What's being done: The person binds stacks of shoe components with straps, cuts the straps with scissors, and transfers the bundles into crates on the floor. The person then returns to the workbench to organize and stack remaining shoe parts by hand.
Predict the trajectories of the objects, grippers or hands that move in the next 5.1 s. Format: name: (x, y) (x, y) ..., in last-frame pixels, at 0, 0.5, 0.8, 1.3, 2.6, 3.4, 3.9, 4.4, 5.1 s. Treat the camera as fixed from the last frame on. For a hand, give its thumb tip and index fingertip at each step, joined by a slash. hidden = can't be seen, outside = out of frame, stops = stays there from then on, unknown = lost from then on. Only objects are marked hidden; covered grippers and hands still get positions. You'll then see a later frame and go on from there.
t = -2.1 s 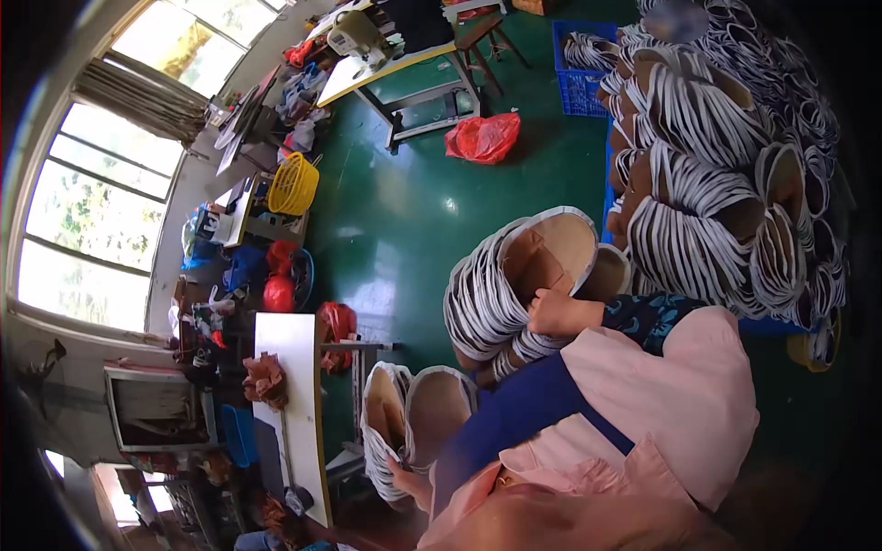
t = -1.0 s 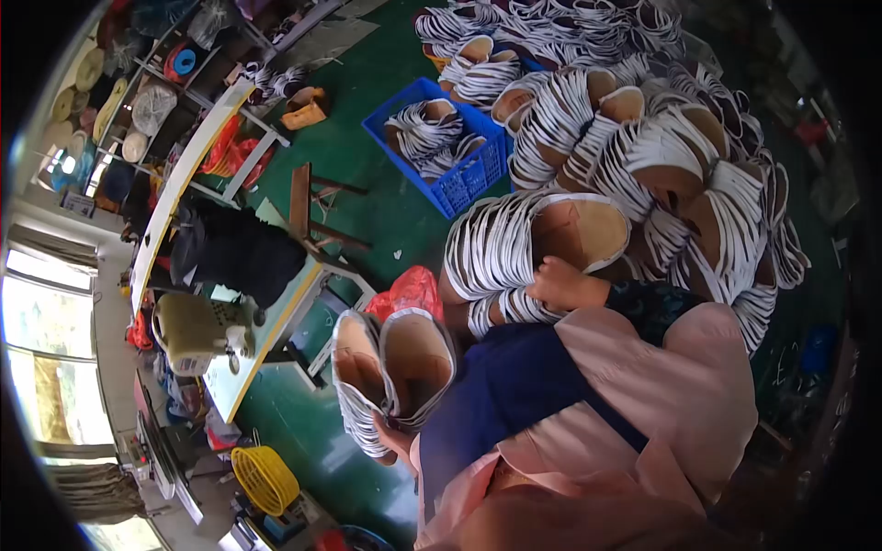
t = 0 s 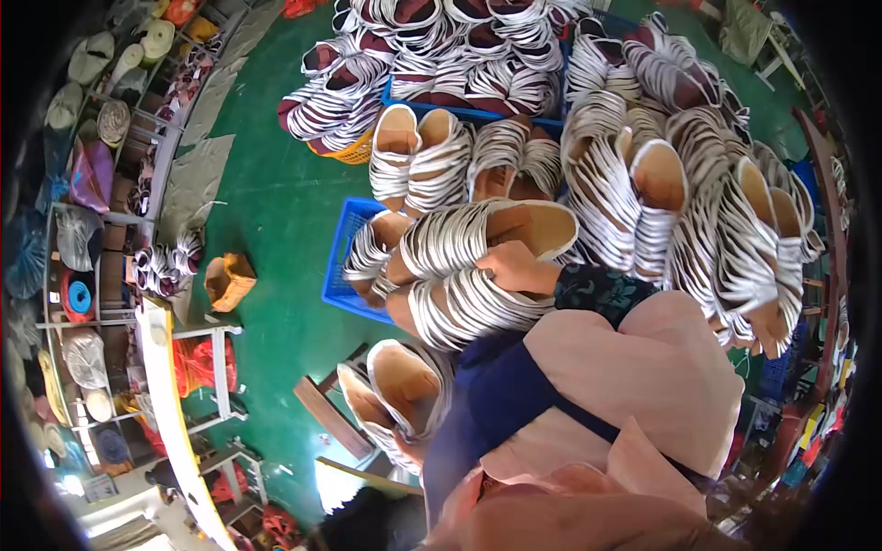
bundle of tan shoe uppers: (475, 273) (462, 148) (472, 130) (503, 157) (507, 150) (507, 152) (505, 153) (504, 151) (521, 183)
bundle of tan shoe uppers: (397, 399) (384, 311) (391, 264) (400, 230) (427, 99) (424, 100) (417, 135) (416, 125) (437, 174)
left hand: (388, 422)/(391, 411) (381, 367)/(373, 361) (377, 337)/(377, 333) (375, 303)/(384, 305) (415, 117)/(411, 112) (403, 135)/(402, 127) (407, 149)/(408, 149) (416, 160)/(408, 156) (464, 265)/(458, 250)
right hand: (492, 276)/(490, 272) (471, 153)/(467, 150) (492, 132)/(489, 129) (518, 159)/(515, 158) (526, 179)/(514, 157) (520, 174)/(513, 161) (519, 170)/(510, 159) (506, 171)/(506, 163) (560, 405)/(562, 403)

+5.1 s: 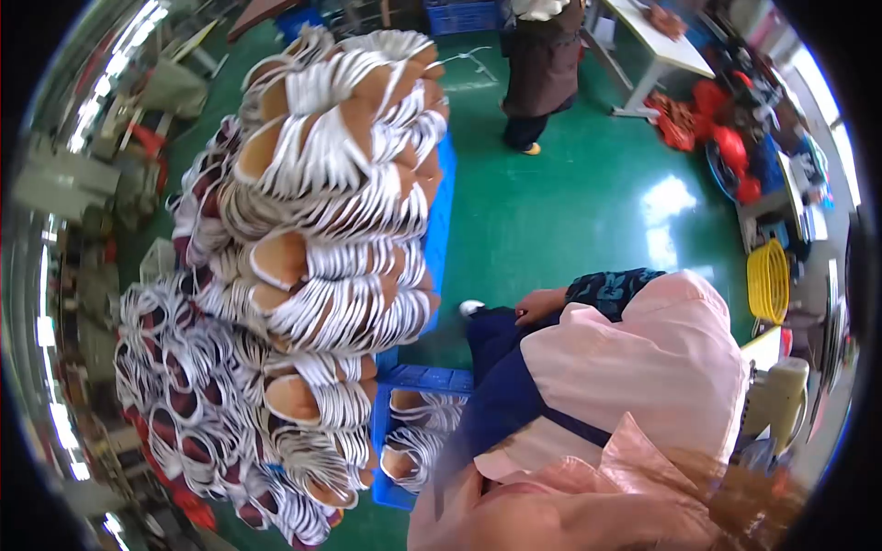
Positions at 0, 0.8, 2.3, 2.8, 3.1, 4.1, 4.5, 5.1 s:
left hand: (397, 433)/(387, 435) (503, 143)/(498, 146) (340, 41)/(339, 45) outside (291, 14)/(291, 17) outside outside outside
right hand: (518, 328)/(520, 320) outside outside outside outside outside stops

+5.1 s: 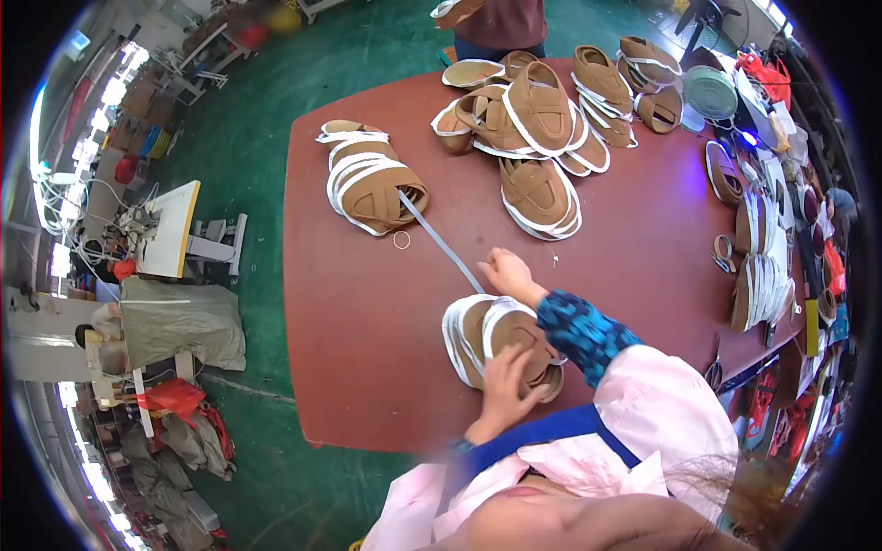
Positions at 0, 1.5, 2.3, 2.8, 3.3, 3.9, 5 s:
small stack of tan shoe uppers: (499, 344) (548, 361) (517, 363) (505, 371) stops
gray fabric strap: (442, 245) (682, 285) (721, 264) stops
tan shoe upper with white trim: (521, 344) (544, 356) (525, 354) (536, 394) (533, 412) (535, 415) (548, 396)
left hand: (545, 386)/(526, 352) (554, 385)/(534, 368) (531, 398)/(488, 386) (496, 394)/(508, 388) (499, 411)/(508, 392) (471, 399)/(476, 385) (532, 411)/(539, 408)
right hand: (482, 265)/(493, 264) (751, 231)/(748, 235) (560, 381)/(564, 370) (569, 426)/(576, 423) (581, 412)/(574, 392) (581, 393)/(562, 383) (553, 417)/(542, 392)

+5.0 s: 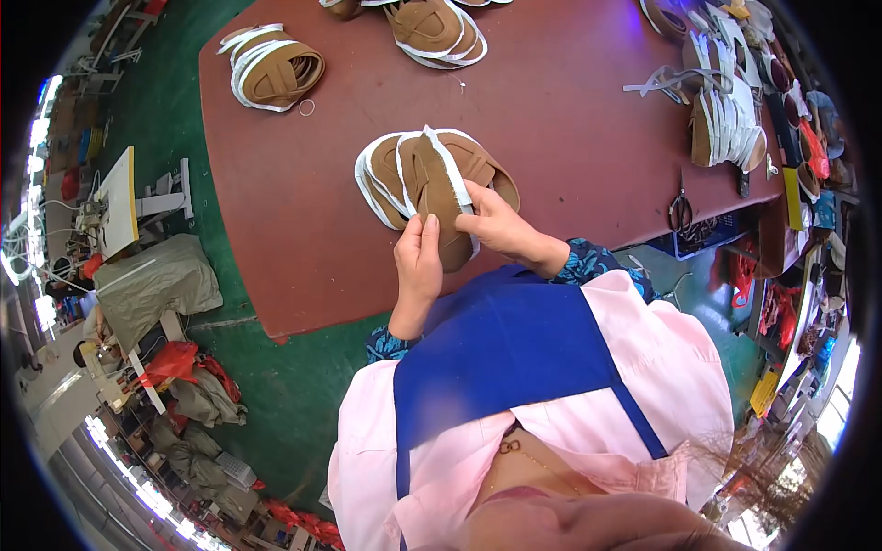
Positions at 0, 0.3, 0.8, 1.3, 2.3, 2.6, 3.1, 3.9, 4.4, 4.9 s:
tan shoe upper with white trim: (441, 197) (428, 205) (439, 209) (441, 203) (326, 206) (318, 233) stops
tan shoe upper with white trim: (482, 165) (482, 165) (482, 165) (482, 165) (482, 165) (482, 165) (482, 168) (569, 135) (411, 179) (291, 245)
left hand: (429, 219)/(442, 218) (413, 216)/(421, 203) (444, 231)/(433, 200) (454, 228)/(444, 201) (337, 224)/(329, 222) (385, 220)/(373, 212) (443, 180)/(438, 185) (386, 185)/(405, 183) (407, 226)/(401, 221) (343, 251)/(331, 249)
right hand: (453, 221)/(437, 196) (451, 206)/(445, 174) (480, 207)/(457, 198) (464, 213)/(463, 204) (507, 196)/(501, 185) (480, 425)/(480, 398) (419, 438)/(418, 392) (515, 165)/(494, 158) (460, 160)/(445, 163) (458, 154)/(465, 152)

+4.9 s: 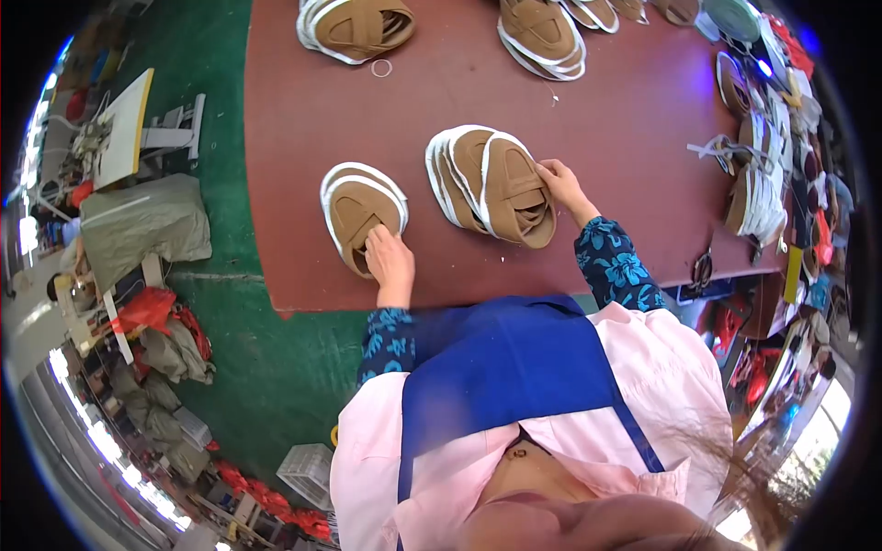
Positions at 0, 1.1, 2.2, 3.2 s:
tan shoe upper with white trim: (362, 225) (343, 178) stops
tan shoe upper with white trim: (517, 190) (541, 262) (336, 225) (345, 222)
tan shoe upper with white trim: hidden (528, 160) (493, 188) (507, 244)
left hand: (398, 237)/(385, 232) (434, 212)/(469, 201) (369, 245)/(364, 238) (445, 223)/(462, 228)
right hand: (536, 166)/(540, 165) (550, 213)/(528, 204) (512, 160)/(523, 163) (556, 209)/(529, 206)

